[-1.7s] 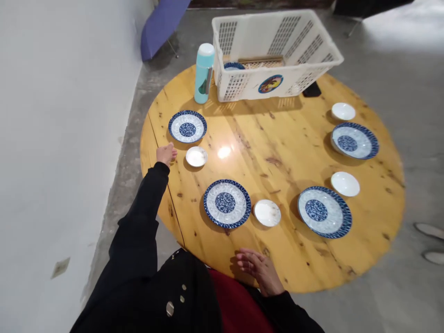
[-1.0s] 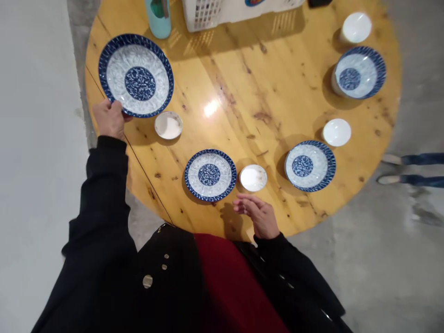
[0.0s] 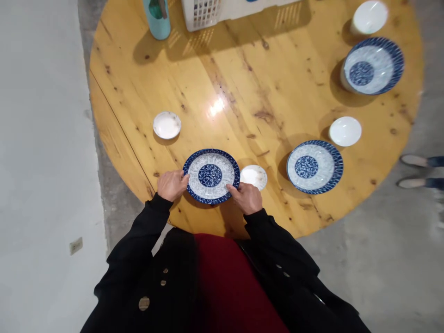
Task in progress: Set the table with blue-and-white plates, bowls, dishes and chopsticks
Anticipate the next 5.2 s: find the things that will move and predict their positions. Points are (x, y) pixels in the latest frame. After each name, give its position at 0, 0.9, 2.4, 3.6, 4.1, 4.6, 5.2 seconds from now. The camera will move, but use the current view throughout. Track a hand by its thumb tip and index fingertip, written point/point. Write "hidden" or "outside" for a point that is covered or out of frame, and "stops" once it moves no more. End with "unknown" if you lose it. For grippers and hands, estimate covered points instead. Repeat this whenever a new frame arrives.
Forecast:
blue-and-white plate: (211, 176) (208, 177) (378, 191) (329, 161) (322, 157) (443, 157) outside
left hand: (188, 175)/(183, 185) (188, 168)/(188, 170) (333, 188)/(326, 193) (302, 170)/(282, 165) unknown
right hand: (228, 185)/(234, 197) (222, 188)/(220, 187) (398, 192)/(385, 193) (339, 155)/(339, 134) (331, 155)/(324, 154) (431, 148)/(407, 144) outside

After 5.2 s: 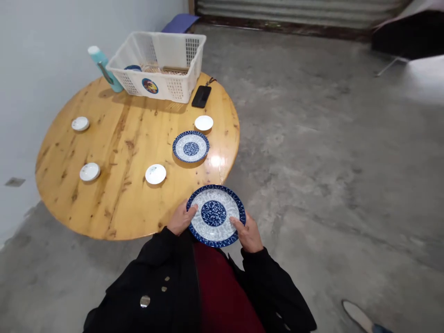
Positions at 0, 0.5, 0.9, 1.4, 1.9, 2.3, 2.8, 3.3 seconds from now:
blue-and-white plate: (215, 215) (216, 165) (205, 156) (193, 148) (193, 148) (192, 148) (188, 150) (210, 140)
left hand: (199, 203)/(200, 203) (197, 163)/(200, 167) unknown
right hand: (232, 215)/(231, 211) (229, 160)/(227, 160) unknown

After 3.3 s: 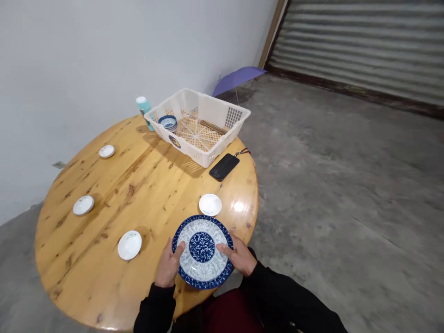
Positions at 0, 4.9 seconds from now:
blue-and-white plate: (203, 250) (209, 147)
left hand: (185, 240)/(183, 235) (226, 224)/(213, 227)
right hand: (216, 245)/(216, 238) (256, 131)/(246, 126)

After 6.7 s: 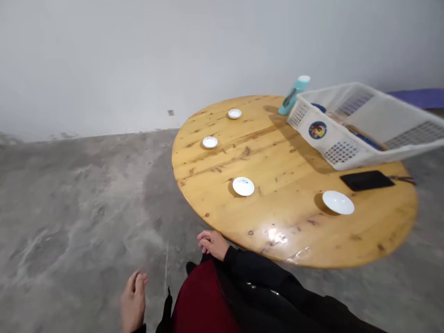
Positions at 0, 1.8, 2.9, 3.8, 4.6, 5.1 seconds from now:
small white dish: (234, 114) (239, 109) (214, 138) (248, 183) (246, 178) (244, 184)
left hand: (142, 274)/(142, 272) (235, 107)/(234, 113) (215, 133)/(214, 134) (241, 174)/(241, 174) (242, 172)/(243, 169) (242, 175)/(241, 178)
right hand: (202, 243)/(197, 242) (201, 162)/(199, 169) (215, 140)/(219, 144) (255, 187)/(259, 189) (253, 182)/(258, 183) (250, 188)/(248, 191)

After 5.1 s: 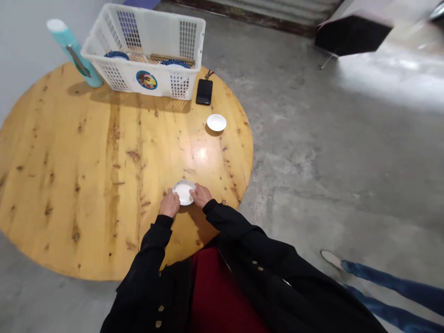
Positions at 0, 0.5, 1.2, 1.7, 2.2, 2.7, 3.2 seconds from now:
small white dish: (185, 192) (243, 190) (272, 152) (229, 122) (216, 124) (214, 127) (228, 103)
left hand: (176, 193)/(176, 193) (236, 189)/(233, 190) (271, 151)/(265, 153) (227, 122)/(224, 126) (215, 124)/(206, 126) (211, 128)/(204, 131) (231, 94)/(228, 104)

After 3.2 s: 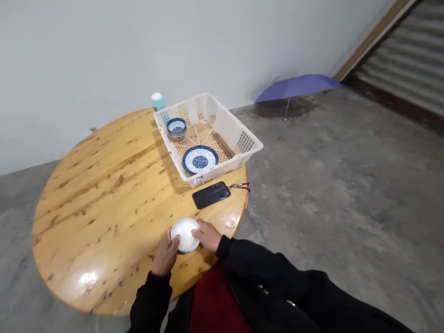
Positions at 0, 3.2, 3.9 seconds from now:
small white dish: (185, 234) (203, 122) (203, 122)
left hand: (181, 234)/(179, 235) (183, 151)/(183, 154) (266, 195)/(264, 188)
right hand: (193, 231)/(194, 230) (239, 129)/(239, 129) (215, 167)/(212, 166)

